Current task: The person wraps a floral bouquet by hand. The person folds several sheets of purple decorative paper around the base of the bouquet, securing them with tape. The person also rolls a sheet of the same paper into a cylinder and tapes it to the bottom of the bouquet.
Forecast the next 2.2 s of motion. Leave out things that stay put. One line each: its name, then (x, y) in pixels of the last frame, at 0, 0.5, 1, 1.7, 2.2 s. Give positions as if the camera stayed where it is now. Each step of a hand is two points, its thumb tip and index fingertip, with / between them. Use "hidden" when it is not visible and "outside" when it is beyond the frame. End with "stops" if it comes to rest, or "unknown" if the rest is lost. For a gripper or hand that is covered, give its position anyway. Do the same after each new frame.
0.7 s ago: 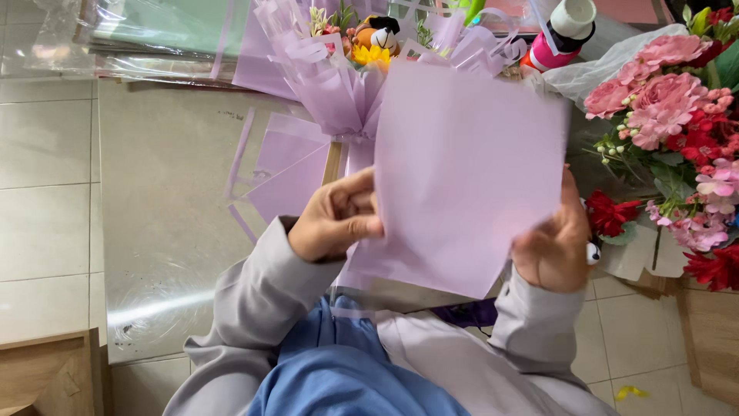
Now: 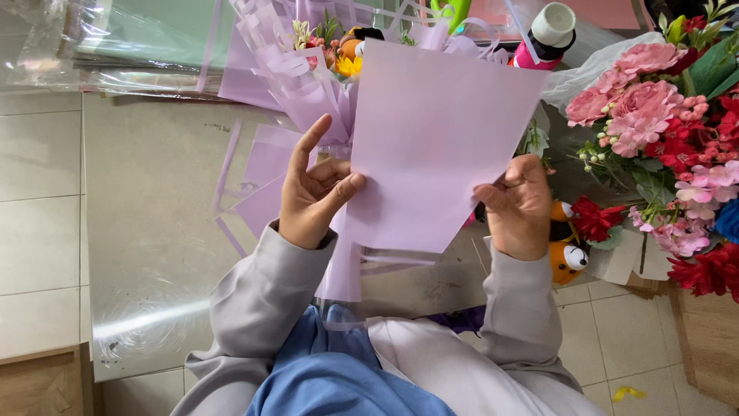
purple wrapping paper sheet: (433, 150) (406, 170) (415, 177) (411, 194) (400, 200)
left hand: (361, 187)/(329, 128) (372, 175)/(381, 145) (393, 192)/(399, 169) (404, 221)/(394, 203) (399, 216)/(392, 207)
right hand: (481, 198)/(512, 188) (442, 167)/(460, 163) (427, 193)/(428, 178) (412, 221)/(413, 211) (410, 219)/(429, 190)

